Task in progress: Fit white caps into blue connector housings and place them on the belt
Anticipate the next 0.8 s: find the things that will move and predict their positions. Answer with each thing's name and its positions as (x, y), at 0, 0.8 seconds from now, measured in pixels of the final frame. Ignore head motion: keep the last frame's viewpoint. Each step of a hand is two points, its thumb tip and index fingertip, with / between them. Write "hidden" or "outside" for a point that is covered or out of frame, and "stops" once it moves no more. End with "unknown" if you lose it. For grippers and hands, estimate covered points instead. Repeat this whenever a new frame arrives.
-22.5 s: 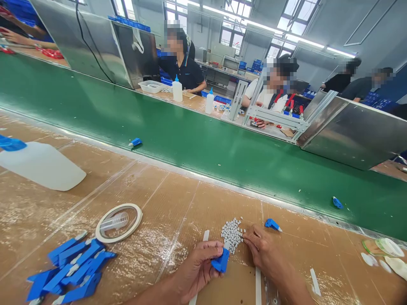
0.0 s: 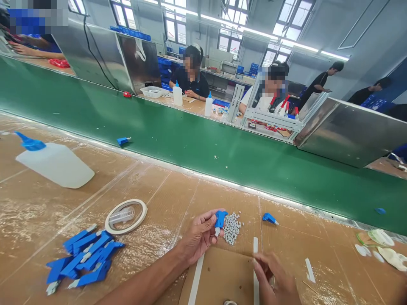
right hand: (254, 263)/(249, 260) (249, 222)/(244, 228)

